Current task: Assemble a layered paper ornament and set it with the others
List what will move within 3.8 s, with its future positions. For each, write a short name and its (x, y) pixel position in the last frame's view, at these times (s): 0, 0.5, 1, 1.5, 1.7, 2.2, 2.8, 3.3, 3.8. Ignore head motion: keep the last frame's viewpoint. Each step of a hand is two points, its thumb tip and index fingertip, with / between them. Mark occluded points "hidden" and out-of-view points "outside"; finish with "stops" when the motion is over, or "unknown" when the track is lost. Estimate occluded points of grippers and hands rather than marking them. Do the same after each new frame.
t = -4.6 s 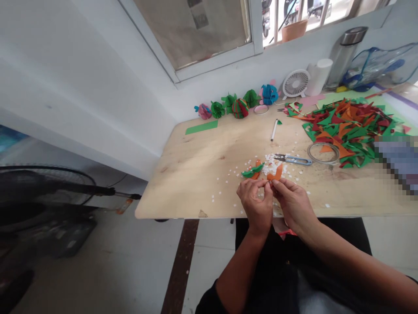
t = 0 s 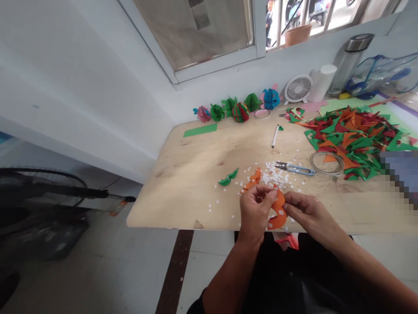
left hand: (278, 192)/(274, 194) (276, 193)/(270, 190) (276, 194)/(269, 187) (274, 192)/(266, 188) (273, 192)/(267, 188) (277, 194)/(272, 185) (277, 193)/(275, 194) (275, 189)/(276, 196) (277, 199)/(278, 206)
right hand: (280, 206)/(280, 214) (280, 206)/(280, 217) (281, 206)/(279, 218) (281, 207)/(284, 223) (284, 202)/(285, 219) (281, 200)/(281, 210) (280, 203)/(281, 216) (279, 203)/(282, 217) (282, 196)/(282, 208)

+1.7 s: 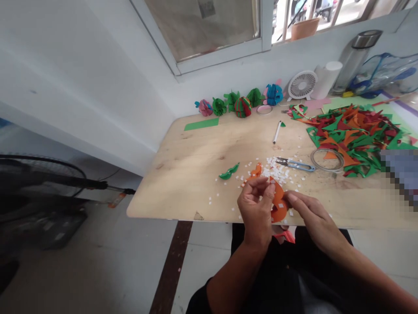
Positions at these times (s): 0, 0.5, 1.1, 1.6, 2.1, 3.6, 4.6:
orange wavy paper cutout (layered ornament): (279, 202) (282, 201) (281, 205) (281, 206) (281, 197) (276, 191) (277, 197)
left hand: (274, 185)/(268, 181) (277, 186)/(273, 178) (278, 186)/(276, 187) (276, 182)/(276, 189) (278, 192)/(278, 199) (279, 193)/(277, 195) (278, 198)/(273, 198)
right hand: (284, 195)/(284, 212) (282, 193)/(280, 203) (280, 196)/(281, 209) (280, 196)/(282, 210) (282, 190)/(282, 201) (280, 195)/(281, 207) (282, 201)/(282, 210)

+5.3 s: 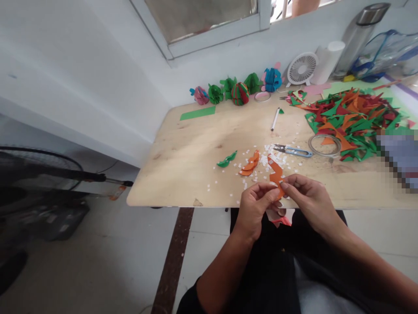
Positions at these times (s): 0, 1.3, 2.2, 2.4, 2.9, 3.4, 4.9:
orange wavy paper cutout (layered ornament): (276, 177) (273, 183) (278, 195) (277, 201) (278, 199) (275, 200) (272, 192)
left hand: (280, 190)/(277, 189) (271, 185)/(270, 186) (280, 191)/(277, 191) (283, 194)/(278, 198) (272, 180)/(271, 189) (265, 176)/(265, 192) (268, 190)/(269, 195)
right hand: (279, 183)/(280, 190) (278, 188)/(277, 196) (277, 193)/(279, 203) (277, 199)/(280, 211) (280, 197)/(281, 207) (276, 198)/(277, 207) (273, 191)/(273, 198)

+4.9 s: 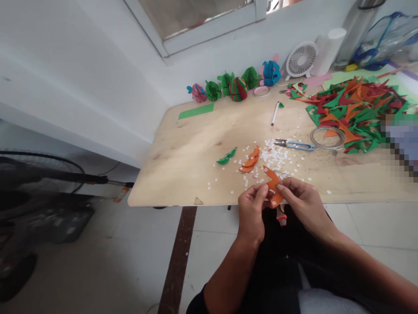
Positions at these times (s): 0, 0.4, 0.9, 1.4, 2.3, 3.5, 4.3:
orange wavy paper cutout (layered ornament): (274, 188) (273, 186) (271, 182) (274, 178) (278, 181) (279, 179) (274, 176)
left hand: (270, 186)/(271, 191) (269, 184)/(270, 189) (268, 184)/(267, 184) (274, 188)/(277, 186) (273, 188)/(277, 190) (272, 187)/(277, 190) (267, 169)/(269, 168)

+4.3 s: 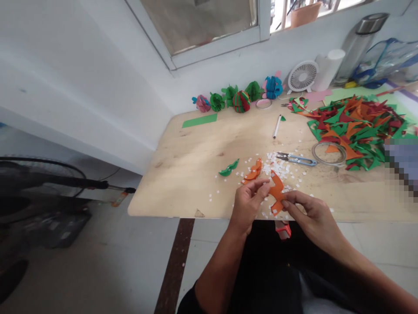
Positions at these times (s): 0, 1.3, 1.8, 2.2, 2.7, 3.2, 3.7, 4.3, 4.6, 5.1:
orange wavy paper cutout (layered ornament): (277, 192) (284, 205) (285, 208) (285, 208) (287, 203) (285, 199) (285, 198) (283, 199) stops
left hand: (270, 186)/(271, 184) (279, 191)/(282, 192) (275, 191)/(280, 195) (279, 191)/(282, 195) (272, 192)/(271, 196) (255, 184)/(255, 179) (246, 177)/(248, 178) (246, 173)/(247, 172) (250, 168)/(249, 164) (245, 174)/(244, 165)
right hand: (283, 202)/(279, 204) (282, 193)/(283, 202) (282, 195)/(285, 205) (282, 194)/(289, 206) (286, 189)/(285, 197) (285, 186)/(284, 193) (284, 185)/(283, 191) (282, 186)/(282, 193) (282, 185)/(282, 192) (280, 183)/(281, 191)

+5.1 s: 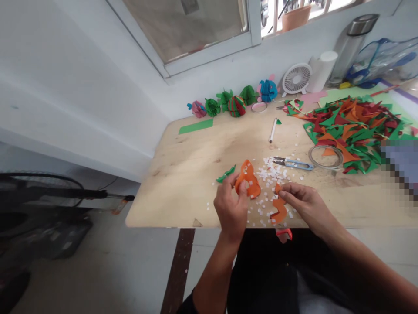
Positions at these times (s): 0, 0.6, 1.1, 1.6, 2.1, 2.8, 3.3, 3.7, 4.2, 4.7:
orange wavy paper cutout (layered ornament): (279, 205) (280, 213) (280, 220) (276, 212) (276, 223) (280, 213) (280, 213) (280, 212) (278, 207) (278, 202)
orange wavy paper cutout: (244, 176) (272, 202) (259, 201) (252, 188) (259, 190) (252, 201) (276, 221) (273, 222) (270, 217) (269, 211)
left hand: (241, 183)/(239, 173) (267, 208)/(276, 203) (267, 200)/(260, 192) (261, 192)/(244, 177) (269, 197)/(251, 170) (255, 192)/(251, 190) (280, 204)/(280, 207) (279, 204)/(279, 206) (277, 203)/(279, 206) (275, 203)/(279, 205)
right hand: (277, 192)/(278, 199) (279, 197)/(276, 199) (280, 199)/(274, 200) (282, 198)/(273, 196) (277, 212)/(271, 218) (281, 202)/(276, 204) (281, 203)/(279, 209) (281, 203)/(278, 208) (280, 204)/(272, 204) (282, 202)/(275, 205)

